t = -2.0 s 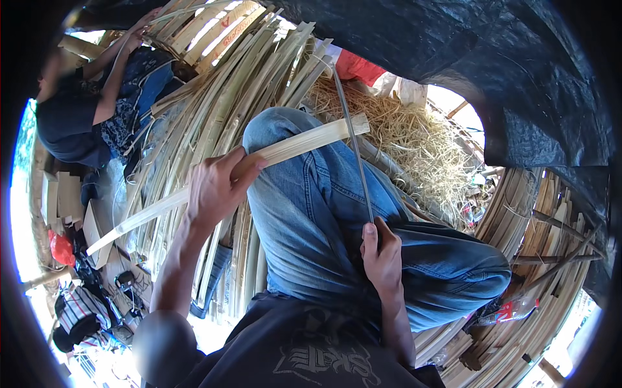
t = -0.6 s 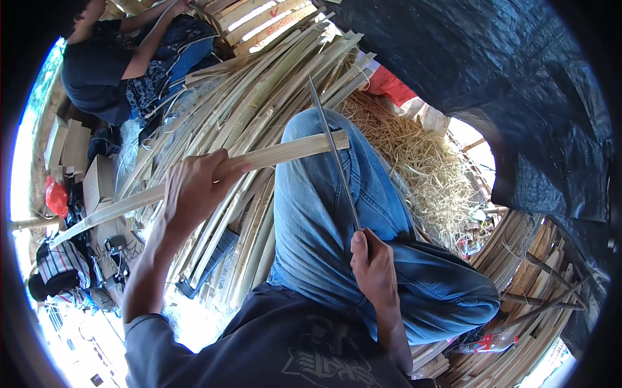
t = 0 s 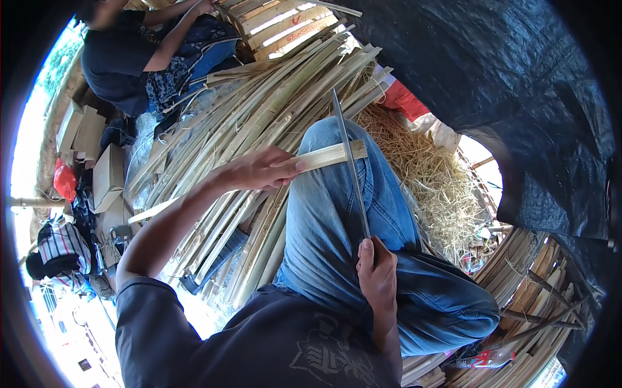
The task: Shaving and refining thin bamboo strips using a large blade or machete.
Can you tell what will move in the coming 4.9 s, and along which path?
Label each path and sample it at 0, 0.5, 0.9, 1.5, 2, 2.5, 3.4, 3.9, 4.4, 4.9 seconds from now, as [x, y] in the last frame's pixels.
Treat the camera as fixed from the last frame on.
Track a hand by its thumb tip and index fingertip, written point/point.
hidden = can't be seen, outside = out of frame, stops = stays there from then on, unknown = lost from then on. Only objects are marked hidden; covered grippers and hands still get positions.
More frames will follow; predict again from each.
steel machete with dark handle: [357, 186] [364, 161] [365, 166] [375, 197] [381, 193] [374, 191] [373, 209] [375, 173] [376, 212] [380, 191]
left hand: [305, 164]/[279, 188] [317, 159]/[284, 181] [321, 161]/[287, 181] [324, 167]/[284, 185] [323, 169]/[286, 191] [324, 168]/[287, 190] [326, 169]/[289, 191] [334, 166]/[297, 189] [332, 168]/[292, 190] [335, 161]/[296, 189]
right hand: [365, 240]/[364, 253] [367, 213]/[365, 228] [366, 219]/[364, 229] [381, 245]/[370, 266] [387, 242]/[369, 260] [381, 242]/[367, 263] [373, 261]/[369, 271] [374, 221]/[367, 238] [378, 260]/[372, 275] [382, 241]/[378, 256]

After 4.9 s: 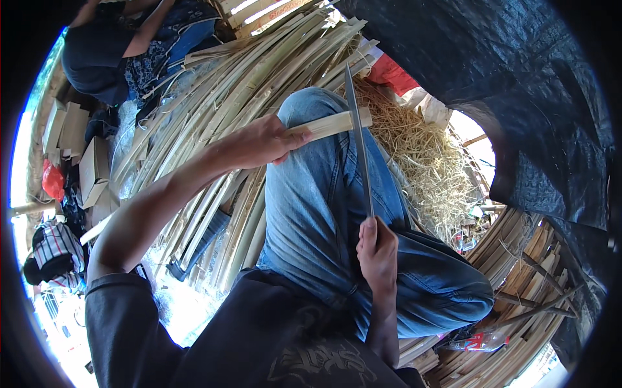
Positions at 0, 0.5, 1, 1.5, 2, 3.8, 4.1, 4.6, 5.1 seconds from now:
pale flat bamboo strip: [231, 158] [223, 154] [310, 115] [400, 129] [372, 130] [366, 148] [330, 143] [251, 146] [271, 145]
steel machete with dark handle: [363, 165] [361, 164] [458, 167] [521, 233] [472, 173] [484, 191] [446, 169] [391, 128] [376, 117]
left hand: [313, 134]/[273, 165] [313, 145]/[272, 170] [412, 135]/[370, 149] [456, 153]/[413, 165] [452, 149]/[417, 158] [436, 169]/[434, 148] [413, 176]/[403, 159] [330, 144]/[332, 109] [333, 149]/[347, 111]
right hand: [367, 218]/[364, 234] [368, 216]/[362, 234] [444, 241]/[420, 255] [487, 269]/[462, 259] [456, 236]/[433, 242] [452, 237]/[435, 237] [430, 223]/[416, 227] [378, 185]/[364, 203] [372, 174]/[361, 196]

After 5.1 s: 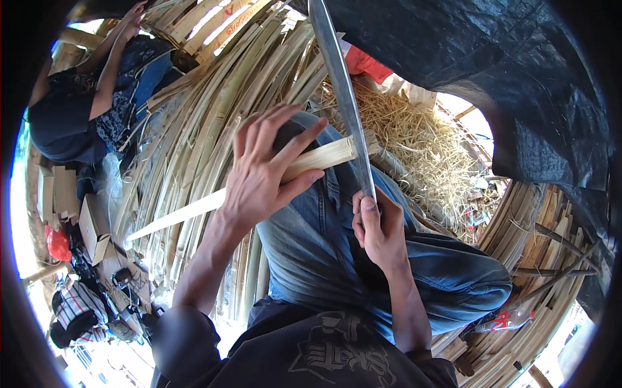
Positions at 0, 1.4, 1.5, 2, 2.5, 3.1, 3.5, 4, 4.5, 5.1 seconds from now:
pale flat bamboo strip: [248, 187] [259, 161] [263, 159] [256, 163] [253, 162] [247, 163] [242, 167] [245, 171] stops
steel machete with dark handle: [354, 126] [388, 143] [387, 128] [393, 151] [392, 152] [396, 172] [397, 175] [389, 154] [397, 182] [398, 176]
left hand: [314, 174]/[320, 130] [353, 146]/[341, 125] [356, 142]/[343, 127] [357, 135]/[345, 122] [356, 136]/[342, 122] [353, 118]/[333, 120] [352, 114]/[335, 120] [351, 125]/[332, 129] [356, 123]/[335, 127] [360, 131]/[339, 135]
right hand: [361, 193]/[356, 214] [387, 200]/[381, 219] [387, 188]/[382, 207] [395, 210]/[385, 230] [398, 214]/[386, 234] [396, 238]/[405, 233] [401, 226]/[399, 233] [402, 212]/[402, 222] [405, 241]/[401, 255] [407, 235]/[398, 254]

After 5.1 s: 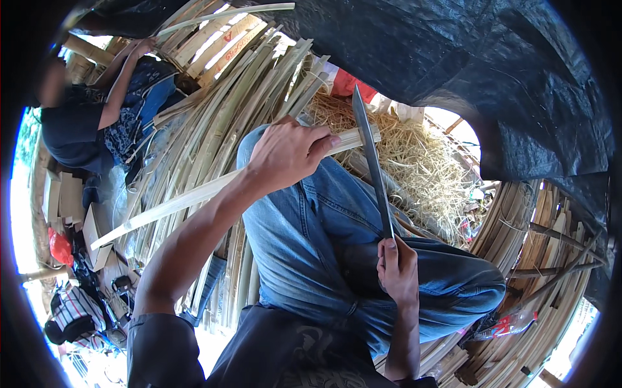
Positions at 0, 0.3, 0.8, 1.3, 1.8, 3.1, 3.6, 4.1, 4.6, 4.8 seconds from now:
steel machete with dark handle: [378, 182] [379, 191] [360, 139] [363, 128] [367, 134] [365, 136] [371, 146] [398, 137] [392, 136] [393, 136]
right hand: [389, 237]/[383, 259] [386, 244]/[383, 263] [372, 198]/[380, 201] [378, 171]/[365, 200] [383, 184]/[368, 211] [375, 187]/[372, 211] [391, 179]/[376, 216] [408, 184]/[382, 212] [394, 184]/[380, 210] [401, 186]/[386, 211]

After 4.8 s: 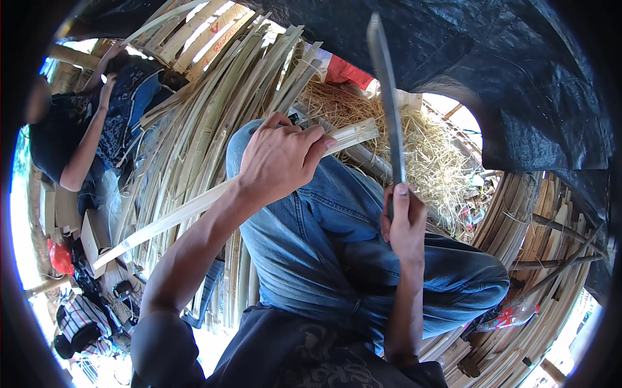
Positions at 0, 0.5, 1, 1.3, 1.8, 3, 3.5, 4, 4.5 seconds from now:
steel machete with dark handle: [394, 128] [360, 132] [367, 151] [378, 170] [373, 165] [373, 167] [372, 168] [363, 151] [356, 127]
left hand: [329, 142]/[312, 146] [328, 146]/[313, 148] [329, 145]/[313, 145] [330, 144]/[315, 143] [331, 144]/[314, 146] [329, 145]/[316, 145] [327, 146]/[313, 146] [330, 146]/[310, 143] [335, 161]/[318, 158]
right hand: [403, 182]/[387, 207] [376, 190]/[371, 212] [384, 208]/[378, 232] [395, 229]/[380, 253] [391, 225]/[378, 248] [392, 226]/[380, 249] [390, 226]/[381, 252] [375, 216]/[378, 219] [368, 171]/[367, 187]

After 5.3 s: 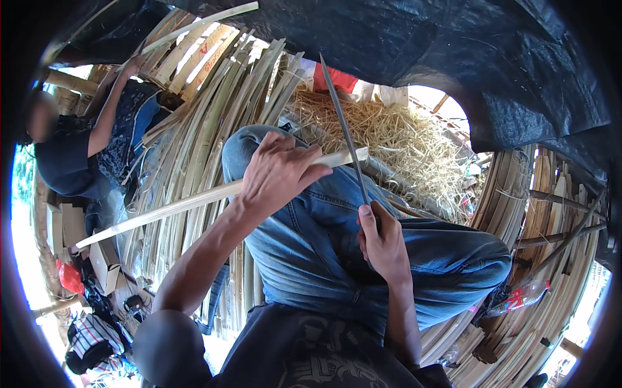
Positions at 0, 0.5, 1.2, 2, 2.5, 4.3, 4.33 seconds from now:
pale flat bamboo strip: [228, 190] [236, 209] [225, 196] [219, 192] [213, 189] [216, 180] [216, 180]
steel machete with dark handle: [352, 153] [343, 149] [357, 154] [346, 132] [368, 180] [356, 137] [359, 146]
left hand: [323, 170]/[311, 160] [328, 162]/[312, 159] [335, 164]/[316, 164] [332, 160]/[312, 158] [336, 150]/[308, 151] stops
right hand: [364, 205]/[366, 225] [360, 206]/[367, 214] [372, 204]/[372, 213] [357, 170]/[355, 191] [379, 230]/[376, 242] [369, 182]/[365, 203] [372, 190]/[366, 209]

